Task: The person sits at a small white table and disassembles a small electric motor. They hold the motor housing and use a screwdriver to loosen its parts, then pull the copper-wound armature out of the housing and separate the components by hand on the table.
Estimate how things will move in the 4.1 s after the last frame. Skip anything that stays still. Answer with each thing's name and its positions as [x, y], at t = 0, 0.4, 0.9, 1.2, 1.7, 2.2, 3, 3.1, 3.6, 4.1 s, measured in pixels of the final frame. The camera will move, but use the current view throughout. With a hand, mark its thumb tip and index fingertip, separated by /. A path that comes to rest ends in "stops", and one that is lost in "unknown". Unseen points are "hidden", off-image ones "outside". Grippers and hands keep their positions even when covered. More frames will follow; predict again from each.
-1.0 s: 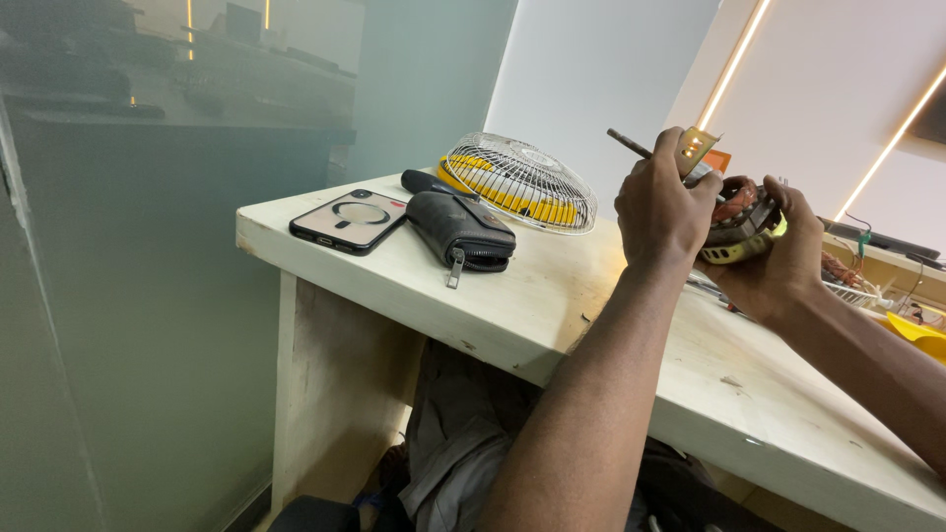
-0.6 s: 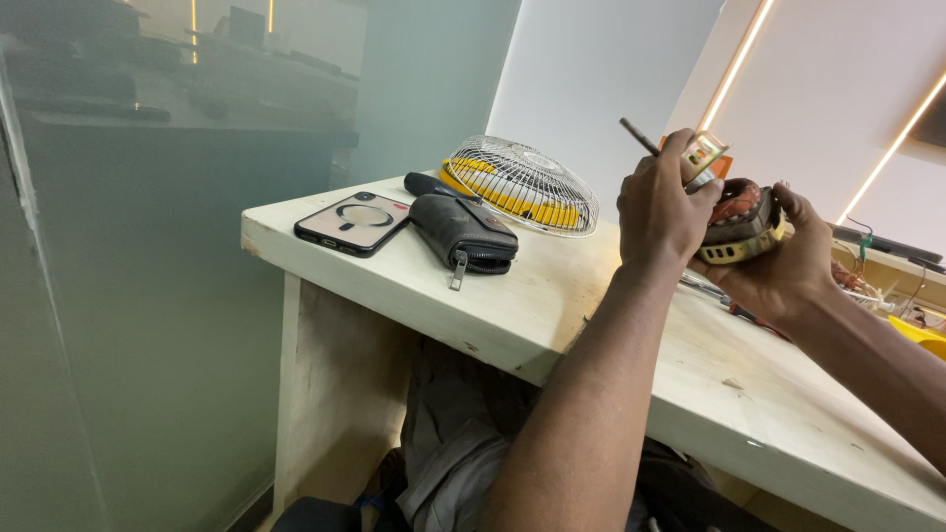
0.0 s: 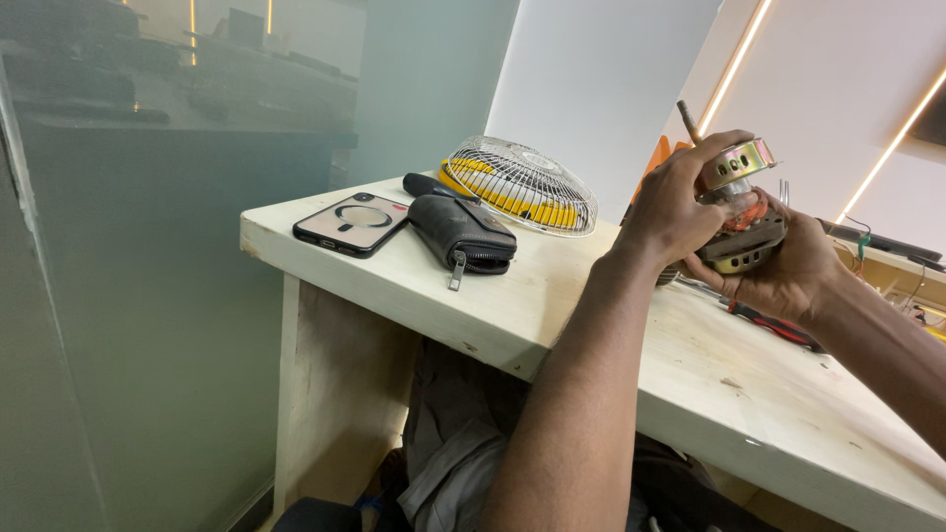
brass motor end cover with rotor shaft: [735, 166] [738, 199] [717, 202] [706, 207] [712, 211] [724, 210] [711, 206] [712, 205] [663, 199] [667, 194]
motor housing with copper windings: [742, 236] [738, 245] [730, 240] [731, 236] [737, 233] [744, 232] [746, 230] [745, 228] [703, 209] [712, 210]
left hand: [759, 199]/[753, 131] [780, 175]/[762, 164] [758, 166]/[702, 172] [739, 177]/[701, 175] [745, 174]/[716, 177] [763, 181]/[733, 169] [766, 175]/[724, 183] [757, 171]/[707, 187] [671, 144]/[681, 182] [705, 148]/[673, 205]
right hand: [762, 206]/[709, 200] [769, 213]/[712, 212] [763, 192]/[698, 197] [772, 188]/[714, 191] [781, 179]/[711, 186] [775, 197]/[730, 191] [781, 191]/[733, 190] [777, 192]/[720, 195] [724, 221]/[697, 191] [734, 213]/[713, 188]

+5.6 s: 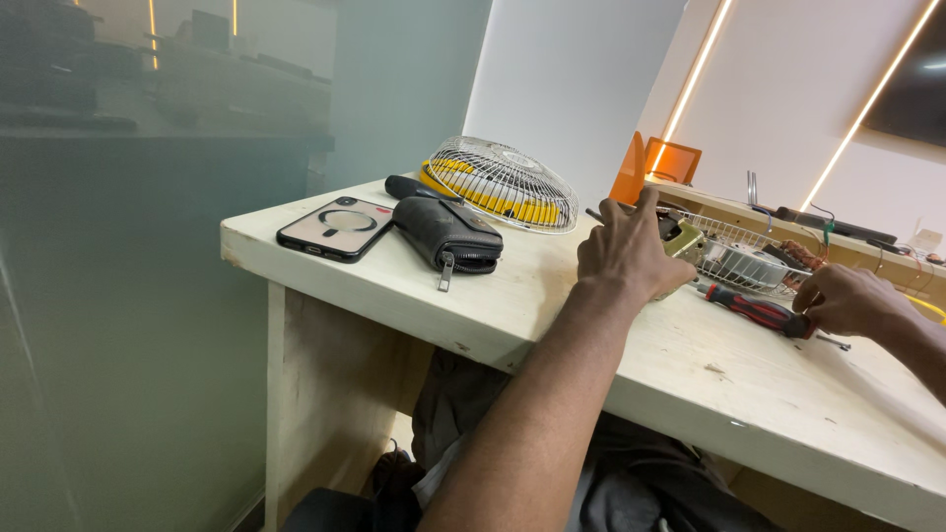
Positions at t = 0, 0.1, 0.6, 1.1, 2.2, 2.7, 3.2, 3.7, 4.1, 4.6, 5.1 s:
brass motor end cover with rotor shaft: [650, 228] [650, 226] [655, 232] [655, 231] [667, 236] [670, 245] [673, 241] [673, 234] [674, 236] stops
motor housing with copper windings: [676, 244] [674, 244] [679, 249] [678, 253] [685, 262] [688, 273] [688, 270] [687, 268] [690, 270] stops
small metal screw: hidden hidden [717, 244] [704, 246] [701, 230] hidden hidden hidden hidden hidden hidden
small metal screw: hidden hidden hidden hidden hidden hidden [824, 337] [770, 256] [709, 219] [701, 226] [701, 230]
left hand: [678, 280]/[644, 193] [677, 280]/[650, 194] [689, 276]/[662, 201] [696, 267]/[665, 217] [712, 256]/[679, 211] [714, 235]/[684, 222] [702, 234]/[690, 227] [704, 261]/[670, 189] [710, 268]/[674, 199] [717, 274]/[694, 220] [724, 278]/[696, 224]
right hand: [792, 322]/[792, 311] [793, 312]/[785, 301] [745, 249]/[736, 239] [730, 255]/[721, 239] [718, 229]/[713, 232] [753, 245]/[756, 255] [815, 327]/[800, 318] [787, 255]/[789, 248] [727, 224]/[720, 206] [718, 235]/[716, 225] [724, 241]/[712, 228]

